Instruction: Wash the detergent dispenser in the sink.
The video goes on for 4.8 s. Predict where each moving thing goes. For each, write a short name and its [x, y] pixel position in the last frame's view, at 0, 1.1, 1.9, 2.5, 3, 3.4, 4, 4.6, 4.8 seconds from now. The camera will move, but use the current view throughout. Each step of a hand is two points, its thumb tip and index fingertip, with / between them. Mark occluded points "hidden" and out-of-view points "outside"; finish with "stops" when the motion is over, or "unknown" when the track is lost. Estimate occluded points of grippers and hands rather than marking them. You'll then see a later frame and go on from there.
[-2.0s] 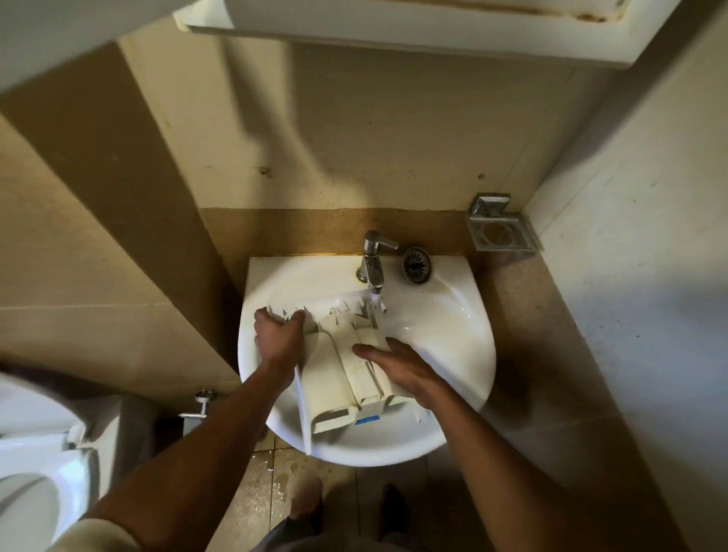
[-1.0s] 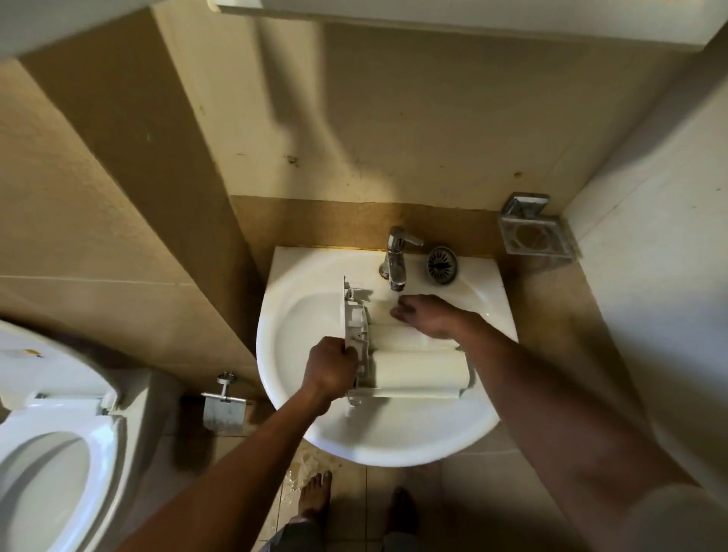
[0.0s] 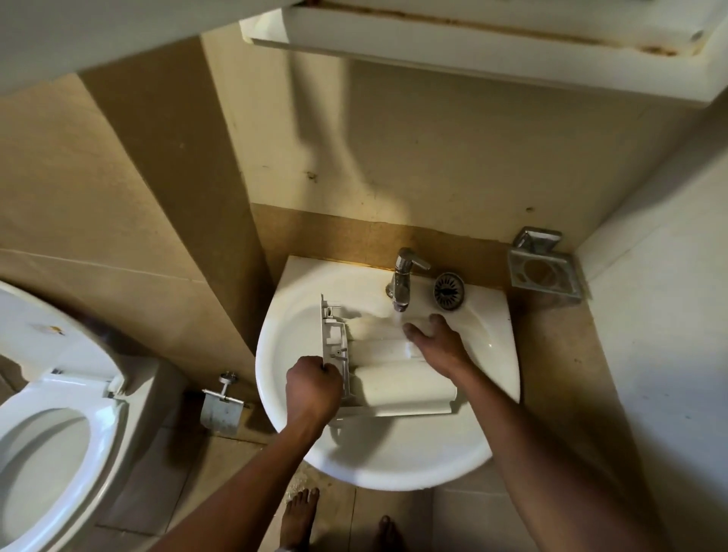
white detergent dispenser drawer: [387, 366] [384, 388] [401, 388] [396, 369] [382, 372] [385, 376] [376, 376] [384, 367] [383, 365]
left hand: [322, 372]/[323, 385] [376, 397]/[379, 399] [356, 359]/[355, 372] [356, 351]/[356, 352] [337, 370]/[358, 400] [355, 353]/[347, 342] [334, 334]/[329, 345] [352, 316]/[362, 336] [363, 318]/[365, 339]
right hand: [406, 324]/[426, 320] [400, 342]/[449, 351] [418, 368]/[407, 370] [413, 332]/[410, 331] [387, 308]/[389, 302] [386, 314]/[384, 317] [395, 322]/[389, 317] [395, 330]/[389, 326] [408, 312]/[402, 308]

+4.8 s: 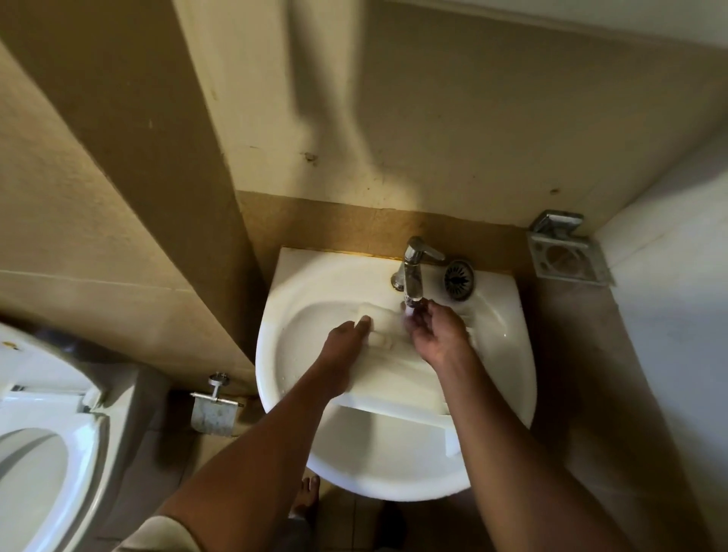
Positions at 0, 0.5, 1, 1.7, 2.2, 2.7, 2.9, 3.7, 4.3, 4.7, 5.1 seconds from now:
white detergent dispenser drawer: [398, 366] [412, 371] [408, 365] [398, 378] [417, 354] [445, 331] [470, 304] [456, 340] [439, 366] [421, 435] [550, 342]
left hand: [373, 317]/[375, 338] [377, 307]/[381, 322] [385, 320]/[372, 315] [364, 338]/[364, 351] unknown
right hand: [420, 306]/[413, 302] [407, 325]/[389, 312] [437, 264]/[433, 266] [513, 300]/[504, 294] [488, 388]/[503, 321] [537, 356]/[524, 286] [574, 331]/[571, 253] [578, 328]/[685, 270] [515, 385]/[514, 355] [483, 456]/[476, 443] [655, 406]/[630, 416]

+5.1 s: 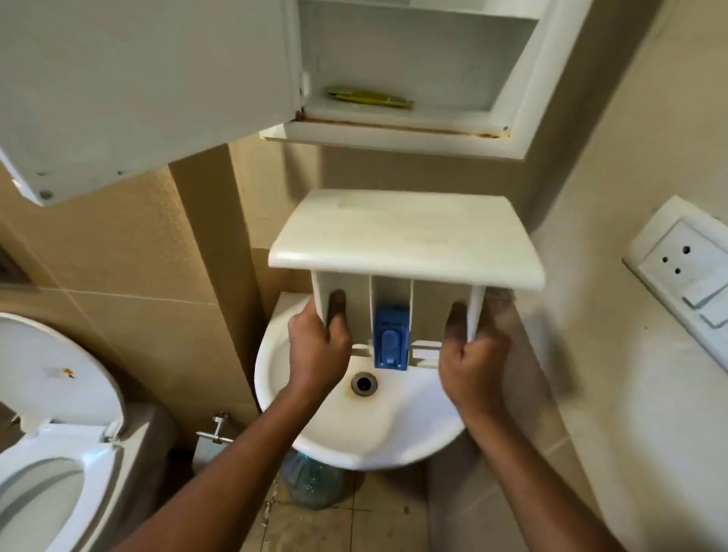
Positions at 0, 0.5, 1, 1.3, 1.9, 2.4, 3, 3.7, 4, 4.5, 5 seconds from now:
white detergent dispenser drawer: [398, 279] [387, 307] [375, 404] [369, 369] [398, 404] [415, 251] [398, 329] [406, 291] [376, 436] [380, 401] [331, 429]
left hand: [337, 297]/[343, 316] [330, 312]/[332, 337] [328, 395]/[321, 395] [356, 312]/[355, 306] [380, 320]/[341, 266] [350, 282]/[356, 252] [353, 335]/[354, 328] [349, 291]/[352, 293] [317, 410]/[325, 432] [347, 374]/[339, 388] [284, 395]/[285, 416]
right hand: [458, 312]/[454, 324] [440, 320]/[439, 320] [412, 428]/[414, 426] [409, 351]/[413, 353] [436, 392]/[427, 384] [460, 269]/[464, 244] [437, 322]/[433, 315] [449, 291]/[447, 274] [420, 394]/[412, 422] [416, 378]/[421, 394] [379, 396]/[371, 417]

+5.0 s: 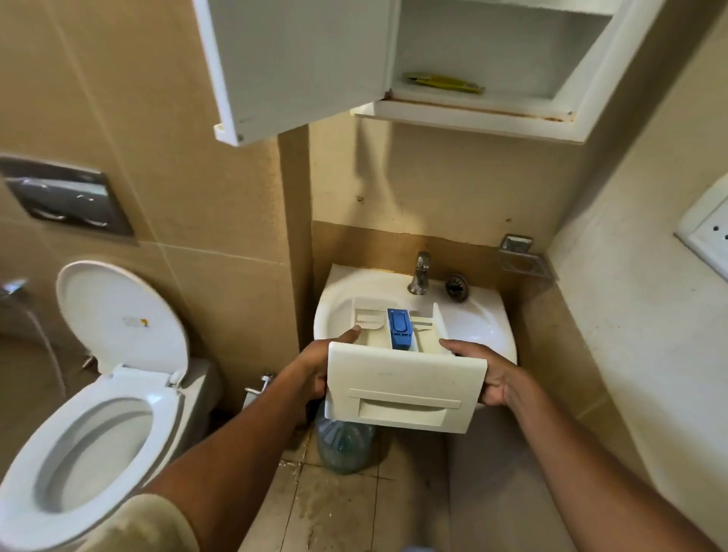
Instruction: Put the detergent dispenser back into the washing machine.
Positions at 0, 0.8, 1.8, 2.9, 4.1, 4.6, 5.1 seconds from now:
white detergent dispenser drawer: [400, 366] outside hidden hidden hidden hidden hidden
left hand: [364, 332]/[360, 354] outside unknown
right hand: [442, 343]/[433, 361] outside unknown

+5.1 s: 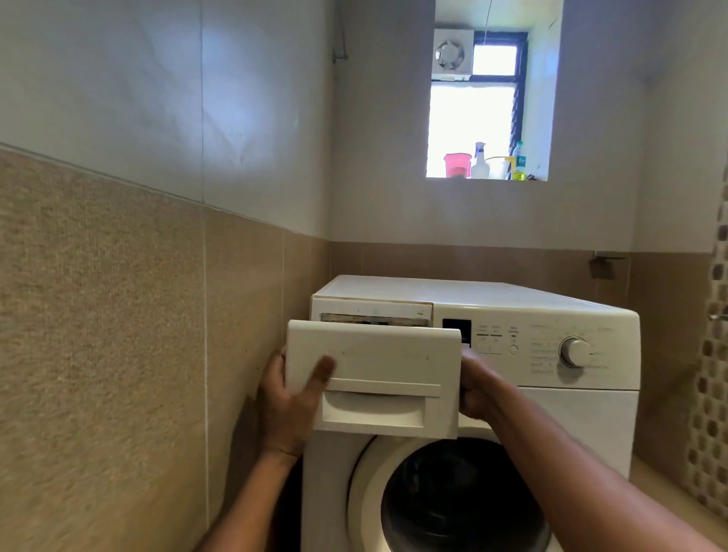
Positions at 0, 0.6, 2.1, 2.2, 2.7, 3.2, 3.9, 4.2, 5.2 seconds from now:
white detergent dispenser drawer: [373, 378] [373, 360] [371, 338] [371, 337] [375, 324] [374, 319] [372, 317] [375, 306] [372, 309]
left hand: [329, 355]/[315, 351] [343, 352]/[311, 337] [365, 384]/[356, 336] [364, 386]/[355, 337] [381, 321]/[361, 331] [341, 275]/[349, 335] [352, 302]/[365, 346] [354, 287]/[367, 351] [354, 300]/[363, 340]
right hand: [427, 346]/[419, 359] [410, 386]/[465, 328] [397, 372]/[401, 332] [394, 373]/[401, 332] [397, 316]/[405, 310] [409, 291]/[391, 342] [397, 311]/[380, 348] [407, 319]/[383, 361] [398, 309]/[380, 338]

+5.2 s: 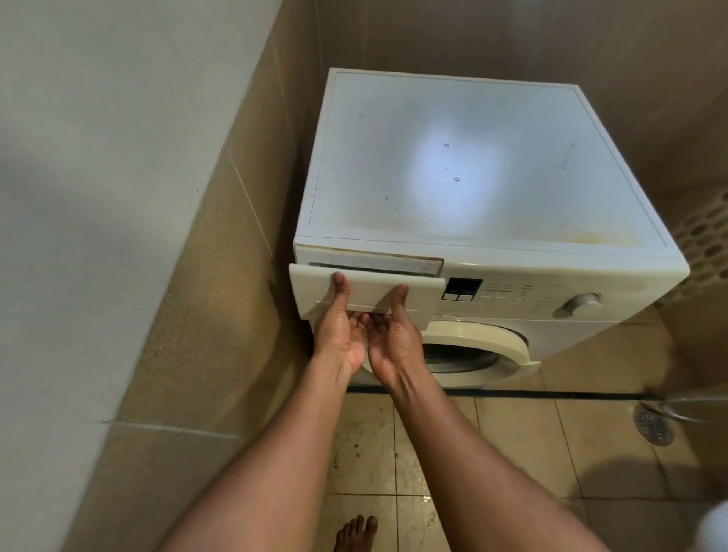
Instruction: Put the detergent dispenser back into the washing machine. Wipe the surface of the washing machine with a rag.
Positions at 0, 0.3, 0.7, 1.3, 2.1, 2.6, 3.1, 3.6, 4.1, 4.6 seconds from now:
white detergent dispenser drawer: [366, 296] [366, 336] [367, 324] [371, 273] [439, 332] hidden hidden hidden hidden hidden
left hand: [346, 277]/[358, 289] [343, 349]/[352, 349] [341, 329]/[350, 331] [348, 257]/[358, 270] [666, 418]/[619, 340] unknown
right hand: [398, 288]/[376, 295] [398, 359]/[375, 361] [399, 339]/[379, 343] [399, 264]/[370, 286] [675, 415]/[697, 364] unknown

